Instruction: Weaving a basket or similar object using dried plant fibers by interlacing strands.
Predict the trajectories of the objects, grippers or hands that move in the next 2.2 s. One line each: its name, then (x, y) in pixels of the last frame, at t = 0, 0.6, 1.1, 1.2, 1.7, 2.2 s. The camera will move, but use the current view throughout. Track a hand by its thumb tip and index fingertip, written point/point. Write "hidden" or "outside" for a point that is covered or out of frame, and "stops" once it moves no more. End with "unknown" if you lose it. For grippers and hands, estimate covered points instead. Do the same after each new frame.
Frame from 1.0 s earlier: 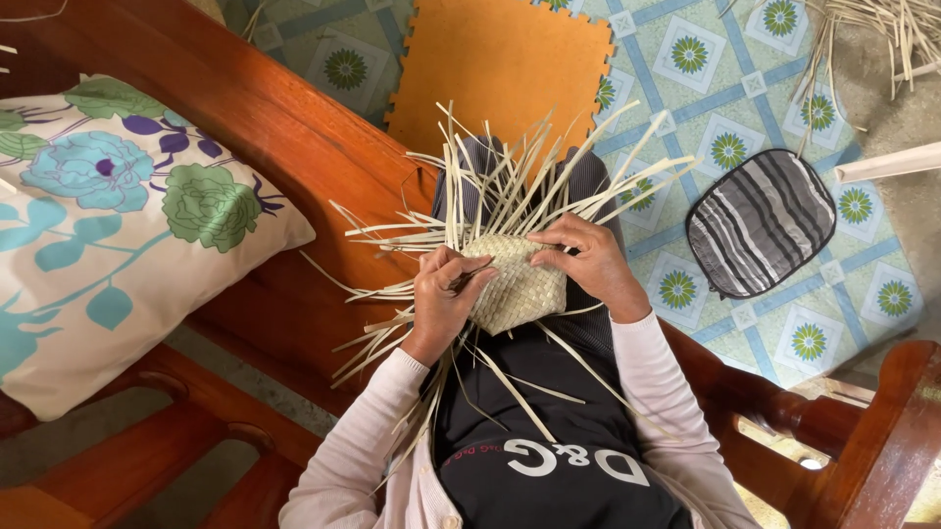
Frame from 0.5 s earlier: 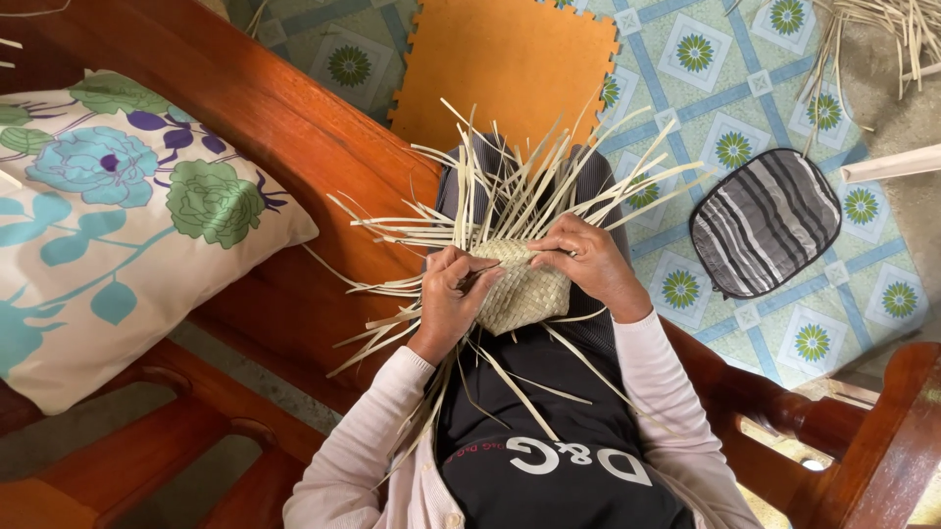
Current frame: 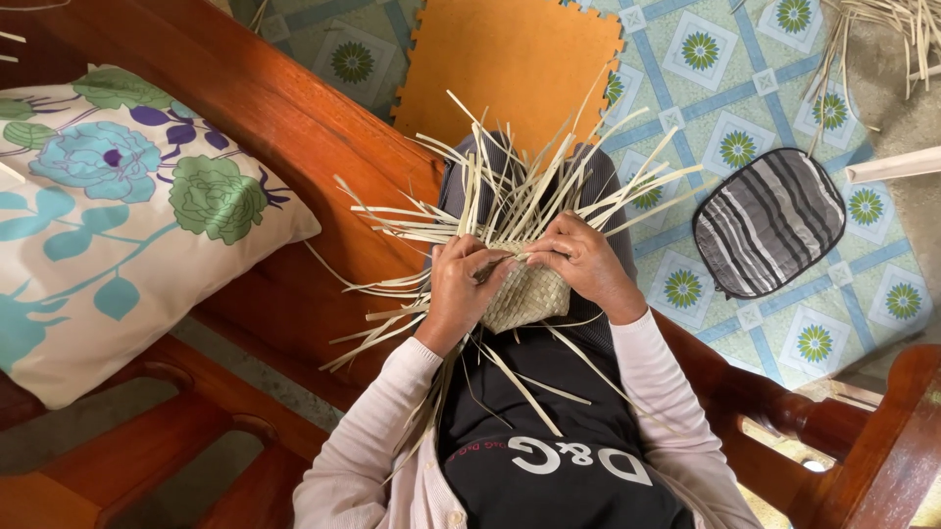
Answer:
partly woven straw basket: (522, 285) (524, 279) (529, 267) (528, 260) (519, 251) (512, 241)
left hand: (512, 262)/(508, 255) (500, 259)/(499, 250) (491, 249)/(491, 242) (490, 244)/(489, 236) (515, 225)/(527, 197) (522, 302)/(521, 258)
right hand: (525, 261)/(524, 249) (525, 243)/(523, 243) (567, 218)/(555, 197) (552, 240)/(562, 199) (526, 306)/(543, 214) (546, 282)/(543, 237)

